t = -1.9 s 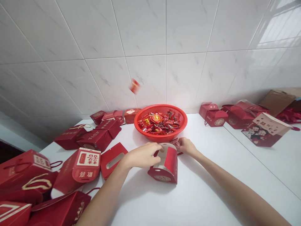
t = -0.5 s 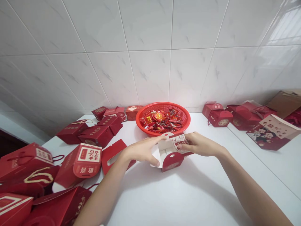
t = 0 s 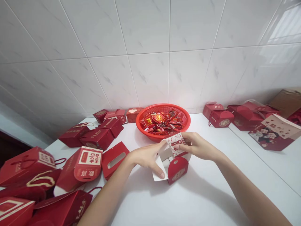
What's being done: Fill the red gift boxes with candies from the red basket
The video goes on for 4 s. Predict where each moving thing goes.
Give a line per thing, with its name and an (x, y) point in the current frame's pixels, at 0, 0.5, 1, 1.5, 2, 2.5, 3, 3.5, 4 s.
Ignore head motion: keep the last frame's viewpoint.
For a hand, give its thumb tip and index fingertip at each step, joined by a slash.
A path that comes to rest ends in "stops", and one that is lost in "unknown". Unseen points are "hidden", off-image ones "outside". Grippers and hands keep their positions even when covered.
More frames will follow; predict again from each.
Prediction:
white candy packet with red print: (176, 144) (188, 123) (179, 113) (177, 114) (175, 114) (172, 114) (175, 114) (172, 113) (171, 114)
red candy packet with white dots: hidden hidden hidden (163, 111) (158, 117) (164, 115) (157, 112) (169, 115) (167, 117)
left hand: (167, 179)/(175, 142) (156, 129)/(160, 124) (157, 127)/(162, 125) (158, 115)/(158, 112) (156, 114)/(159, 112) (161, 114)/(162, 111) (157, 111)/(155, 109) (164, 122)/(167, 122) (166, 116)/(163, 119)
right hand: (174, 145)/(172, 147) (185, 120)/(182, 119) (176, 112)/(177, 112) (173, 112)/(174, 112) (171, 113)/(172, 112) (166, 120)/(168, 113) (171, 113)/(171, 111) (167, 115)/(167, 113) (163, 119)/(164, 114)

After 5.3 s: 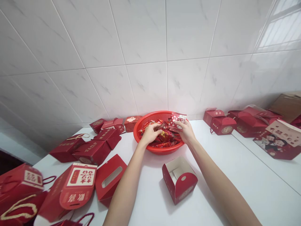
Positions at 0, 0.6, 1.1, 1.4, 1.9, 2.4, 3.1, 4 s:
small red gift box with round gold emblem: (179, 181) (179, 181) (179, 181) (179, 181) (179, 181) (179, 181) (179, 181) (173, 175)
white candy packet with red print: (181, 119) (179, 120) (177, 120) (177, 121) (178, 120) (186, 117) (193, 113) (193, 135)
red candy packet with white dots: (175, 122) (174, 121) (172, 122) (171, 122) (172, 121) (181, 119) (187, 116) (182, 139)
dark red candy packet: (162, 126) (154, 124) (157, 122) (159, 123) (163, 123) (172, 117) (174, 117) (174, 146)
left hand: (162, 131)/(163, 128) (158, 122)/(156, 125) (158, 123)/(156, 118) (160, 124)/(159, 121) (165, 128)/(166, 123) (165, 131)/(168, 130) (170, 128)/(169, 126) (166, 162)/(167, 163)
right hand: (173, 121)/(175, 118) (172, 122)/(173, 118) (170, 123)/(171, 120) (169, 124)/(170, 120) (170, 124)/(170, 119) (179, 118)/(181, 116) (185, 115)/(187, 113) (183, 147)/(182, 142)

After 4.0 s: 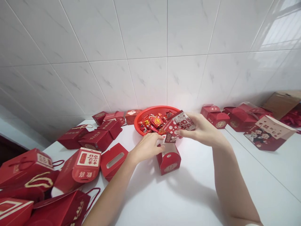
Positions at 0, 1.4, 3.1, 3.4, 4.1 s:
small red gift box with round gold emblem: (168, 159) (169, 163) (167, 163) (164, 164) (162, 167)
white candy packet with red print: (185, 122) (163, 137) hidden (165, 163) hidden
red candy packet with white dots: (176, 126) (165, 157) hidden hidden hidden
left hand: (162, 147)/(163, 148) (167, 171)/(171, 142) (168, 149)/(162, 155) unknown
right hand: (176, 132)/(176, 128) (163, 142)/(159, 141) (175, 157)/(178, 160) (173, 166)/(180, 167) (170, 185)/(174, 175)

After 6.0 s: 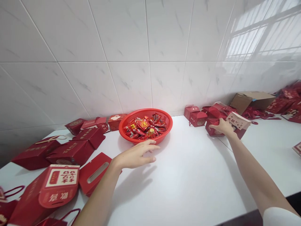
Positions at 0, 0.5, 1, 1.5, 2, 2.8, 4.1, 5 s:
small red gift box with round gold emblem: (214, 127) (204, 124) stops
red gift box with cream double-happiness label: (49, 191) (49, 191) (49, 191) (49, 191) (49, 191) (46, 194) (113, 159) (145, 168)
left hand: (156, 159)/(159, 149) (156, 159)/(159, 149) (155, 161)/(159, 150) (152, 159)/(155, 148) (153, 159)/(158, 149) (113, 152)/(111, 151) (110, 131)/(117, 140) (125, 155)/(137, 154)
right hand: (209, 124)/(218, 121) (196, 123)/(206, 115) (178, 120)/(177, 116) (181, 115)/(181, 111) (175, 114)/(176, 112) (133, 174)/(129, 176) (119, 149)/(120, 141) (148, 144)/(144, 149)

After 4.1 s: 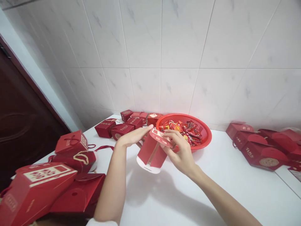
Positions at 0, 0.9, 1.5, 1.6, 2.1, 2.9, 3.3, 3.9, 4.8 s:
red gift box with cream double-happiness label: (154, 150) (176, 171) (175, 169) (176, 170) (176, 173) (181, 163) (178, 168) stops
left hand: (156, 125)/(157, 135) (161, 150)/(170, 154) (169, 154)/(172, 152) (172, 162)/(171, 154) (163, 174)/(169, 152) (170, 155)/(172, 141) (189, 141)/(190, 132) (188, 143)/(189, 133) (180, 127)/(179, 121)
right hand: (162, 144)/(163, 137) (184, 149)/(179, 152) (185, 171)/(186, 166) (188, 175)/(183, 159) (192, 183)/(187, 162) (195, 156)/(196, 152) (196, 123)/(196, 126) (192, 132)/(187, 129) (192, 141)/(184, 137)

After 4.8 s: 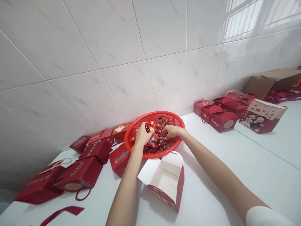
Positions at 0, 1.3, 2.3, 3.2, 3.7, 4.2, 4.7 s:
small dark red and white wrapped candy: (163, 134) (163, 120) (165, 119) (166, 119) stops
small red candy with white label: hidden hidden hidden hidden (161, 135) (157, 123) (161, 124)
left hand: (153, 131)/(150, 125) (152, 127)/(151, 120) (156, 133)/(160, 131) (159, 151)/(162, 148) (158, 136)/(162, 136) (153, 125)/(156, 120) (153, 126)/(155, 118)
right hand: (170, 139)/(162, 139) (163, 124)/(163, 119) (165, 121)/(166, 117) stops

